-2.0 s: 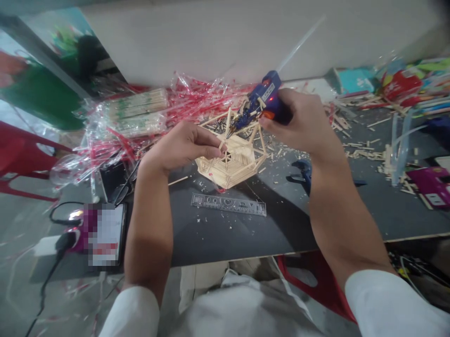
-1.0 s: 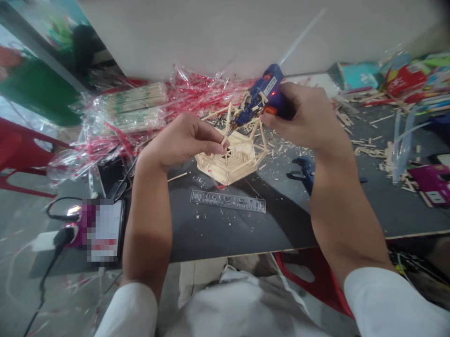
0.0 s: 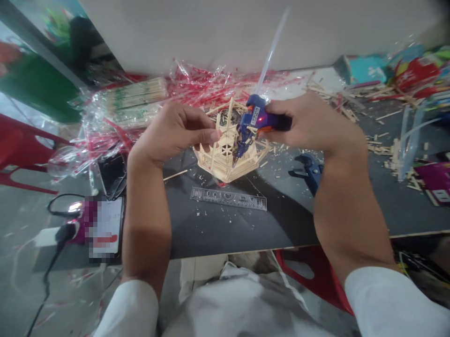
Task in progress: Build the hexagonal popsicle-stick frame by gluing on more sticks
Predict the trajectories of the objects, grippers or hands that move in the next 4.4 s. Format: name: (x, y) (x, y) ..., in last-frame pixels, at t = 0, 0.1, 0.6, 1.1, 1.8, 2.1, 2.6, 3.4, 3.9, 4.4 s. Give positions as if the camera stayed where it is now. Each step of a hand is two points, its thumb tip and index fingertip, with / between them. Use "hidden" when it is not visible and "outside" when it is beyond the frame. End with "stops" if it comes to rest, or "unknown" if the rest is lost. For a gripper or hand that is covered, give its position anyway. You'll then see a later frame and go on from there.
blue hot glue gun: (255, 120) (255, 121) (254, 121) (254, 117) (287, 97) (291, 96) (298, 94) (307, 100) (302, 119) hidden
short wooden stick: (217, 136) (216, 135) (217, 134) (225, 135) (231, 152) stops
left hand: (226, 139)/(214, 140) (226, 138)/(215, 139) (228, 140)/(216, 139) (238, 135)/(220, 138) (237, 139)/(229, 144) (235, 139)/(229, 146) (236, 141)/(228, 149) stops
right hand: (259, 137)/(266, 131) (258, 138)/(265, 132) (258, 138)/(264, 133) (259, 136)/(271, 128) (288, 120)/(304, 113) (291, 118)/(304, 112) (294, 115)/(307, 113) (301, 114)/(318, 115) (295, 123)/(313, 125) (250, 135)/(246, 130)

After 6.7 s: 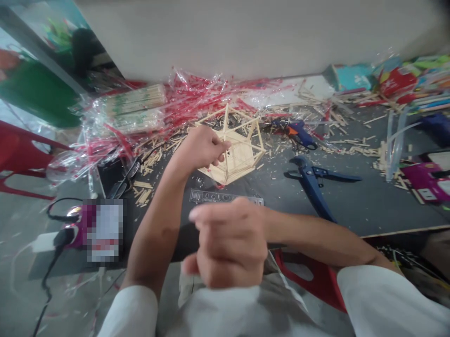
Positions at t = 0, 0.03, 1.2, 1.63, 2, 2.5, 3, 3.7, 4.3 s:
left hand: (227, 148)/(222, 161) (228, 148)/(223, 161) (218, 142)/(213, 151) (219, 146)/(215, 151) (216, 145)/(210, 148) (215, 139)/(215, 140) (217, 141)/(218, 140) (219, 141)/(225, 134) (216, 138)/(215, 138)
right hand: (179, 270)/(197, 259) (180, 297)/(198, 276) unknown

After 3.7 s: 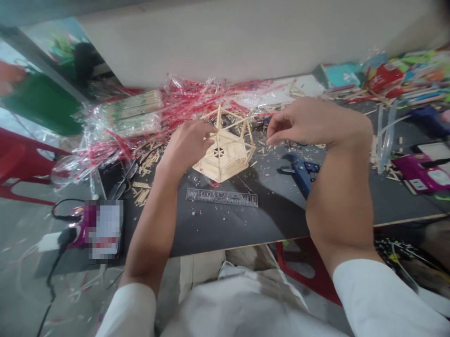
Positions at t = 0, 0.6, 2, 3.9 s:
left hand: (211, 141)/(217, 134) (208, 137)/(207, 138) (200, 175)/(195, 182) (121, 123)/(91, 92)
right hand: (262, 143)/(272, 141) (263, 137)/(272, 135) (253, 141)/(253, 144) (255, 143)/(250, 136)

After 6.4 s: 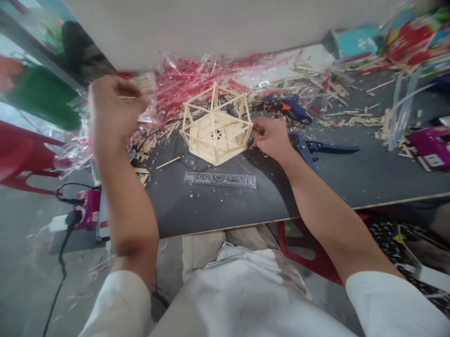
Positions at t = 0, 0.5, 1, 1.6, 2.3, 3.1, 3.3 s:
right hand: (250, 132)/(245, 133) (250, 125)/(253, 125) (250, 124)/(252, 126) (251, 127)/(250, 128) stops

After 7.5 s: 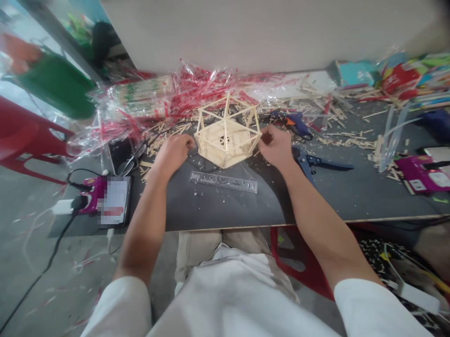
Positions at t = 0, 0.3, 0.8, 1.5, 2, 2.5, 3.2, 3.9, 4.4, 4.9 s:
right hand: (255, 138)/(259, 139) (256, 138)/(259, 140) (255, 137)/(259, 140) (255, 132)/(262, 138) (261, 124)/(266, 134) (262, 127)/(267, 134) (257, 128)/(263, 136) (283, 117)/(283, 124) (274, 118)/(279, 125) (262, 130)/(263, 127)

